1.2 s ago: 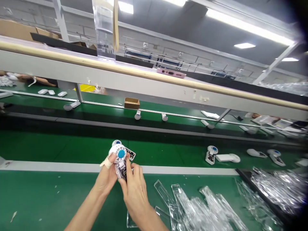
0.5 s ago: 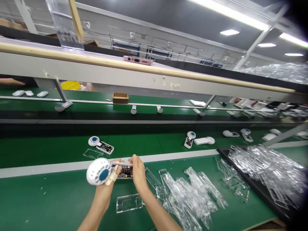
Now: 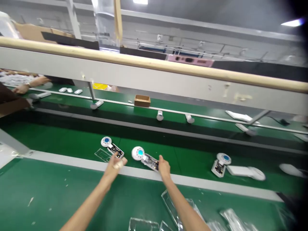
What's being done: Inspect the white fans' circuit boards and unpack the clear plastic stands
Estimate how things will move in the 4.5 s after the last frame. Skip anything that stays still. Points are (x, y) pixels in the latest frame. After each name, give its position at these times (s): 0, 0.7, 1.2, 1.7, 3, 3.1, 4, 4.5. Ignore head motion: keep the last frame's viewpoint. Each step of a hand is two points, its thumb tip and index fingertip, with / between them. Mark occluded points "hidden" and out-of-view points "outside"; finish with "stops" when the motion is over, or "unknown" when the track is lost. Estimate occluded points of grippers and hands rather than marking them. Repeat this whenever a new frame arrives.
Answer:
white handheld fan: (145, 158) (119, 154) stops
white handheld fan: (112, 147) (92, 134) (74, 160) (35, 216) (157, 209) (154, 205) (136, 149) (136, 149)
white handheld fan: (220, 165) (220, 165) (220, 165) (220, 165) (220, 165) (220, 165) (183, 163) (159, 161)
clear plastic stand: (103, 155) (103, 155) (95, 151) (125, 165) (148, 199) (146, 197) hidden hidden
clear plastic stand: (144, 225) (144, 225) (144, 225) (144, 225) (144, 225) (144, 225) (164, 210) (169, 176)
left hand: (125, 157)/(118, 152) (93, 129)/(86, 123) unknown
right hand: (161, 156)/(156, 164) (118, 163)/(107, 160) (93, 152)/(84, 155) (110, 164)/(110, 167) (179, 189)/(168, 200) (176, 186)/(164, 195) (179, 208)/(170, 197) (181, 181)/(179, 169)

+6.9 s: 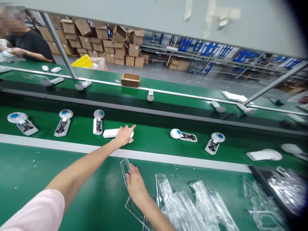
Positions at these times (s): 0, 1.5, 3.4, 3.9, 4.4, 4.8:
white handheld fan: (118, 133) hidden hidden (115, 153) (112, 160) (114, 163)

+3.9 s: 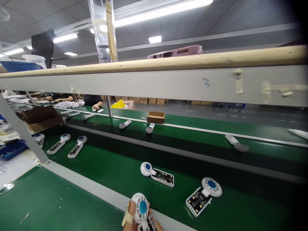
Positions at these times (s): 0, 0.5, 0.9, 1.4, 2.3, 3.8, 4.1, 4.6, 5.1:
white handheld fan: (142, 215) outside outside outside (98, 165) hidden (55, 161) stops
white handheld fan: (157, 174) (157, 174) (157, 174) (157, 174) (157, 174) outside hidden hidden outside
white handheld fan: (204, 196) (204, 196) (204, 196) (204, 196) (153, 177) outside stops
clear plastic stand: hidden hidden outside outside (101, 173) hidden hidden hidden hidden
left hand: (131, 198)/(140, 201) (133, 198)/(134, 198) (132, 207)/(137, 203) (131, 222)/(138, 204) (104, 161)/(100, 162) (99, 218)/(119, 226) outside outside outside

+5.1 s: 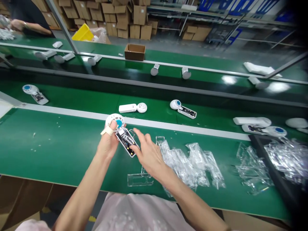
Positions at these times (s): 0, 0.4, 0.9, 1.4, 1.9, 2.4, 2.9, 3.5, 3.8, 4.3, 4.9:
white handheld fan: (122, 133) (120, 129) (114, 110) (128, 110) (123, 101) (124, 106) (124, 87) (67, 79) stops
white handheld fan: (133, 108) (133, 108) (133, 108) (133, 108) (133, 108) (133, 108) (133, 108) (84, 93) (82, 87) (99, 105) (120, 124)
white handheld fan: (183, 109) (183, 109) (183, 109) (183, 109) (183, 109) (183, 109) (183, 109) (133, 90) (131, 108) (130, 130) (130, 130)
clear plastic stand: (129, 137) (125, 135) (128, 129) (140, 129) (139, 126) (141, 127) (127, 105) hidden hidden hidden hidden
left hand: (115, 119)/(118, 117) (116, 117)/(118, 116) (119, 109)/(117, 105) (133, 115)/(139, 115) (135, 117)/(132, 114) (139, 119)/(134, 117) (127, 92)/(124, 94) (93, 104)/(93, 95) (88, 97)/(80, 88) (67, 91)/(87, 94) (104, 107)/(115, 109)
right hand: (132, 144)/(134, 128) (126, 143)/(128, 126) (131, 137)/(130, 119) (142, 135)/(137, 118) (151, 112)/(144, 121) (151, 116)/(146, 122) (141, 107)/(142, 105) (139, 107)/(140, 107) (136, 124)/(137, 124) (141, 153)/(139, 152) (149, 161)/(149, 164)

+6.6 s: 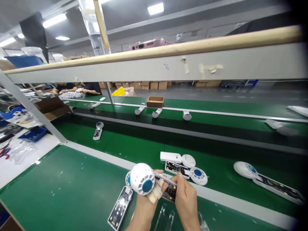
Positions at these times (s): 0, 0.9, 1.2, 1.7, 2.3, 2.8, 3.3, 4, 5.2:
white handheld fan: (154, 183) (135, 138) (128, 139) (128, 139) (128, 139) (128, 139) (128, 139) hidden hidden
white handheld fan: (186, 172) (171, 166) (184, 183) outside outside stops
white handheld fan: (178, 158) (178, 158) (160, 151) (158, 144) (158, 175) (175, 192) (171, 181) (165, 193) (125, 144)
white handheld fan: (266, 182) (266, 182) (266, 182) (266, 182) (266, 182) (266, 182) (266, 182) (266, 182) (166, 151)
clear plastic stand: (165, 219) (165, 219) (165, 219) (165, 219) (165, 213) (166, 186) (162, 185) (172, 194) hidden
left hand: (167, 183)/(163, 174) (138, 132)/(130, 126) (161, 161)/(165, 148) (158, 141)/(152, 129) (137, 144)/(146, 148) (155, 159)/(158, 158) (154, 160)/(160, 159) (173, 192)/(167, 180) (167, 144)/(159, 135)
right hand: (179, 172)/(172, 184) (178, 170)/(182, 160) (196, 187)/(194, 170) outside/(140, 227) (167, 226)/(172, 202) (165, 187)/(172, 170) (160, 196)/(169, 170) (187, 180)/(172, 187) (192, 185)/(193, 170)

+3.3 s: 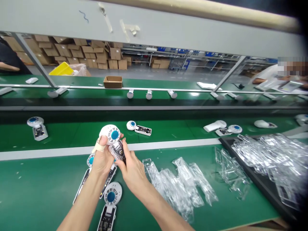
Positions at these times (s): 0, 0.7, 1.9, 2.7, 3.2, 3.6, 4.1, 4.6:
white handheld fan: (114, 143) (117, 155) (72, 129) (72, 129) (72, 129) hidden hidden hidden
white handheld fan: (139, 128) (139, 128) (122, 125) (127, 135) (125, 146) (118, 125) (110, 128) (110, 128)
clear plastic stand: (118, 151) (126, 155) hidden hidden hidden hidden hidden hidden
clear plastic stand: hidden hidden (141, 140) (137, 142) (137, 144) (121, 131) hidden hidden
clear plastic stand: hidden hidden hidden hidden (151, 179) (151, 179) (150, 174) (150, 168)
clear plastic wrapper: hidden hidden hidden hidden hidden (166, 183) (165, 176) (165, 171)
left hand: (105, 134)/(114, 132) (125, 153)/(122, 147) (124, 119)/(117, 114) (133, 131)/(134, 131) (139, 140)/(136, 136) (127, 125)/(123, 124) (147, 160)/(147, 162) (142, 164)/(143, 163)
right hand: (118, 161)/(124, 139) (139, 141)/(128, 150) (143, 143)/(144, 134) (134, 149)/(134, 133) (150, 130)/(141, 138) (165, 166)/(164, 161) (167, 168)/(165, 173) (172, 168)/(169, 172)

